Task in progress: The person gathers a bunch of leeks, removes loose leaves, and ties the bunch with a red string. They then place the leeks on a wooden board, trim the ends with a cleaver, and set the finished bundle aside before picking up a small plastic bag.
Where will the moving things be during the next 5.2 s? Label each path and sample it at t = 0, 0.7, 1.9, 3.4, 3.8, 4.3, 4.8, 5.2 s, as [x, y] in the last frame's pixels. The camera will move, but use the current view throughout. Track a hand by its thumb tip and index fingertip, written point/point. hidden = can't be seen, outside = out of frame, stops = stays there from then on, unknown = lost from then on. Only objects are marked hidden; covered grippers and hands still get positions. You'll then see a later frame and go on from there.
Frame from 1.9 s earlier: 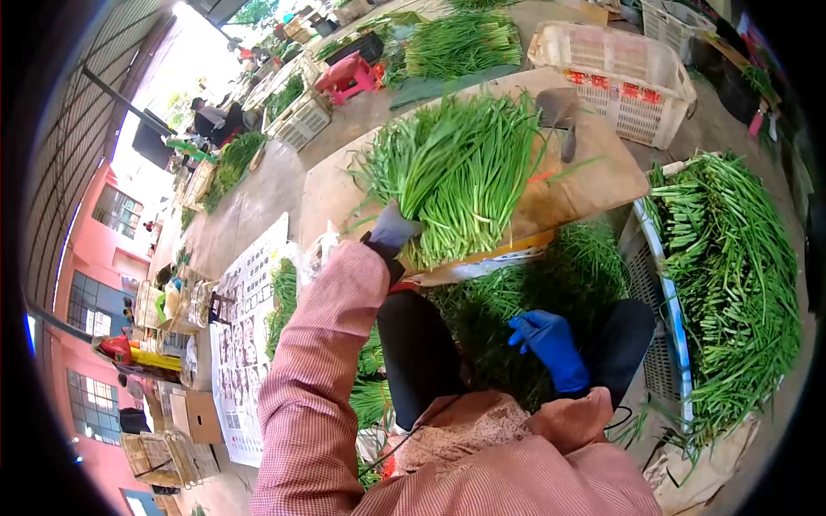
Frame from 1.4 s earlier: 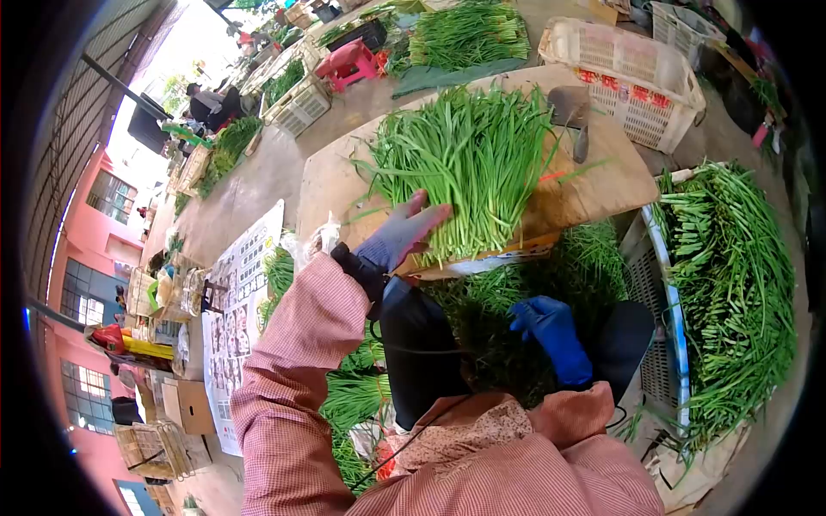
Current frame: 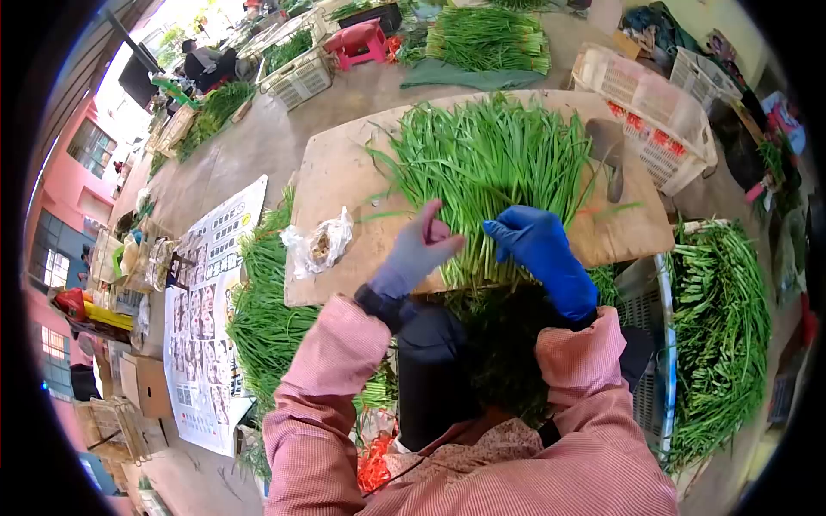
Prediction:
large bunch of green leeks: [490, 181] [465, 182] [469, 182] [470, 176] [462, 175] [461, 178] [471, 179] [493, 179]
left hand: [458, 236]/[440, 203] [478, 247]/[463, 214] [477, 242]/[468, 200] [480, 232]/[459, 194] [466, 232]/[448, 198] [464, 230]/[453, 200] [496, 210]/[483, 178] [505, 207]/[480, 180]
right hand: [488, 221]/[500, 232] [487, 219]/[500, 234] [498, 215]/[504, 228] [505, 222]/[519, 225] [464, 214]/[473, 181] [482, 182]/[489, 185] [474, 206]/[481, 204] [651, 198]/[642, 197]

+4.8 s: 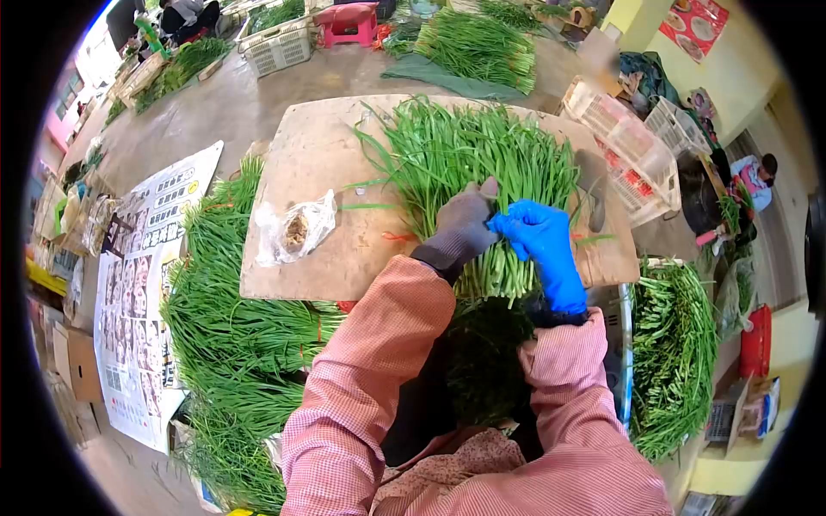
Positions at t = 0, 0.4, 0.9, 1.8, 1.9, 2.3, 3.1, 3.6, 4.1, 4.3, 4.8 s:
large bunch of green leeks: [484, 187] [500, 191] [522, 198] [531, 184] [529, 190] [520, 196] [532, 199] [544, 197] [534, 198] [528, 196] [527, 192]
left hand: [500, 223]/[490, 188] [507, 221]/[485, 189] [507, 206]/[506, 164] [547, 216]/[555, 192] [542, 215]/[543, 198] [512, 209]/[516, 188] [532, 240]/[540, 198] [548, 229]/[543, 196] [516, 239]/[511, 194] [502, 229]/[502, 189] [512, 248]/[511, 207]
right hand: [498, 218]/[502, 217] [673, 244]/[665, 241] [587, 316]/[582, 317] [509, 235]/[512, 232] [541, 240]/[539, 240] [574, 268]/[566, 286] [472, 344]/[467, 352] [459, 293]/[451, 301] [560, 261]/[553, 276] [525, 257]/[526, 264] [518, 255]/[522, 259]

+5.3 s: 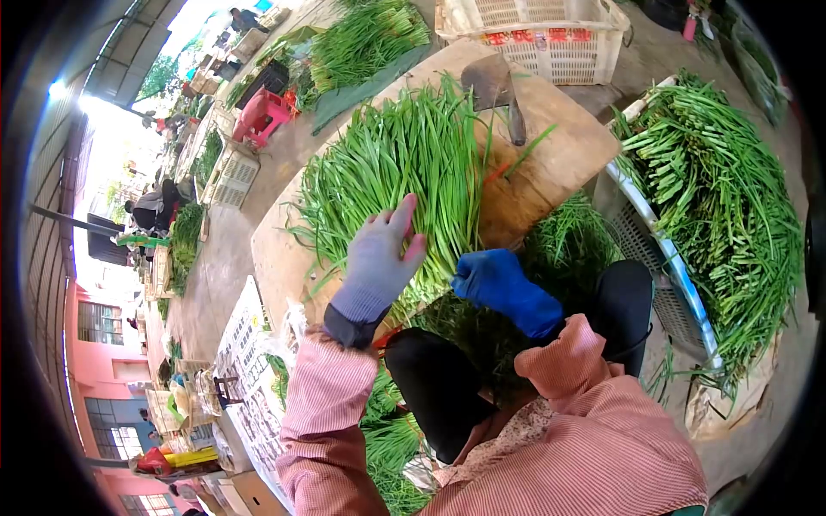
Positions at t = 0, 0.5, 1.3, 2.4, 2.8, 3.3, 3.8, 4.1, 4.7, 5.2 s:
large bunch of green leeks: [398, 187] [401, 186] [387, 178] [392, 189] [389, 188] [386, 186] [384, 189] [381, 192] stops
red string: [497, 173] [497, 173] [497, 173] [497, 173] [497, 173] [497, 173] [497, 173] [497, 173] [465, 193] [466, 225]
left hand: [419, 234]/[409, 192] [440, 227]/[426, 187] [453, 204]/[456, 189] [426, 222]/[444, 184] [438, 219]/[434, 184] [440, 219]/[424, 172] [435, 222]/[420, 171] [437, 224]/[426, 175] stops
right hand: [451, 278]/[464, 277] [439, 276]/[450, 275] [425, 243]/[432, 238] [456, 293]/[465, 304] [458, 254]/[462, 264] [451, 267]/[460, 272] [434, 234]/[440, 225] [535, 216]/[528, 206] [482, 178]/[479, 164] [493, 232]/[493, 225]

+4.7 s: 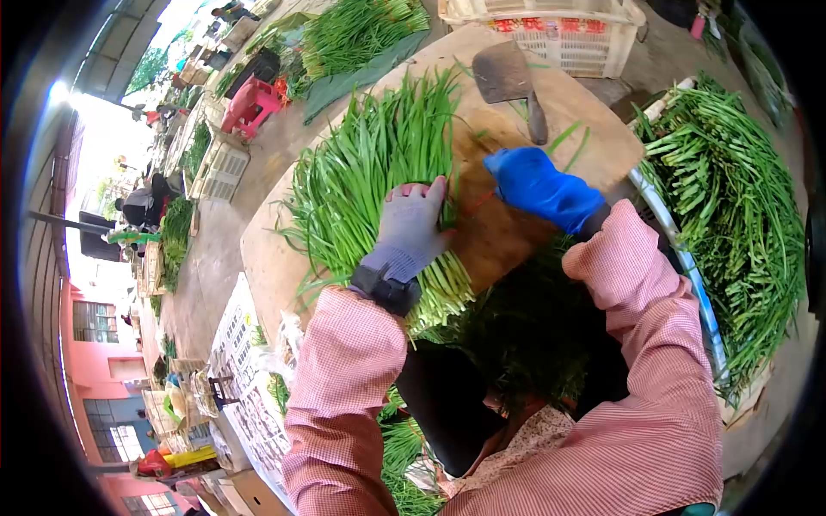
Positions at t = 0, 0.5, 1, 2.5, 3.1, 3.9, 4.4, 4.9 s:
large bunch of green leeks: [381, 193] [381, 198] [387, 193] [376, 220] [382, 212] stops
red string: [483, 199] [487, 236] [441, 209] [442, 194] [449, 196] [455, 196] stops
left hand: [450, 231]/[439, 173] [452, 228]/[439, 171] [451, 225]/[447, 194] [332, 294]/[328, 277] [365, 233]/[354, 194] [424, 356]/[419, 336] [361, 318]/[334, 297] [420, 325]/[379, 292]
right hand: [498, 180]/[495, 164] [512, 243]/[512, 235] [452, 208]/[459, 205] [446, 221]/[449, 229] [448, 225]/[453, 230] [452, 225]/[456, 229] [451, 225]/[455, 229] [455, 221]/[463, 215]

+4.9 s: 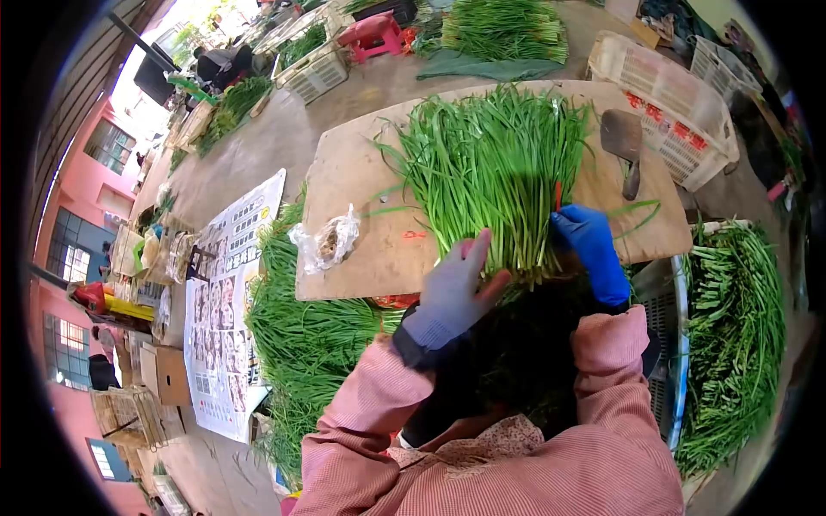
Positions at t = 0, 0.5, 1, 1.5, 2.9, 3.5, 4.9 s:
red string: [559, 197] [566, 198] [575, 196] [584, 197] [589, 205] [582, 206] [585, 192]
left hand: [495, 273]/[480, 228] [412, 241]/[404, 218] [405, 233]/[398, 225] [413, 227]/[413, 212] [463, 411]/[476, 386] [442, 261]/[432, 253] [407, 238]/[402, 234]
right hand: [552, 213]/[557, 214] [560, 214]/[562, 220] [568, 211]/[563, 217] [572, 210]/[568, 216] [575, 215]/[574, 225] [573, 218]/[569, 223] [579, 198]/[572, 198]

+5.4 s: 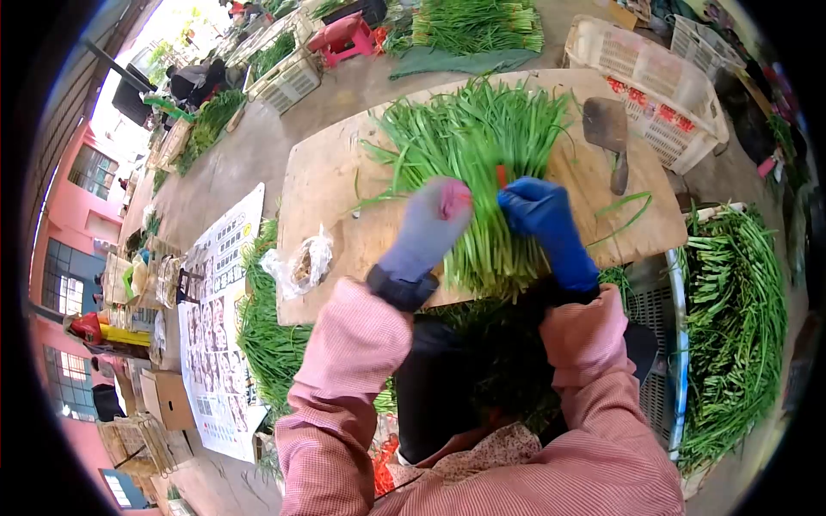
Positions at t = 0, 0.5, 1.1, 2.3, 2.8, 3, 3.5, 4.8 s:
red string: [499, 178] [463, 203] [464, 200] hidden [506, 203] [491, 210] [515, 210] [502, 211]
left hand: [464, 197]/[462, 201] [452, 193]/[451, 189] [453, 200]/[451, 177] [503, 201]/[499, 189] [507, 191]/[504, 179] [502, 219]/[492, 170] [508, 243]/[494, 187] [446, 168]/[437, 150]
right hand: [507, 191]/[504, 199] [475, 212]/[486, 214] [477, 212]/[490, 213] [482, 203]/[488, 199] [502, 203]/[504, 212] [506, 197]/[501, 202] [546, 175]/[549, 196] [578, 206]/[578, 220]

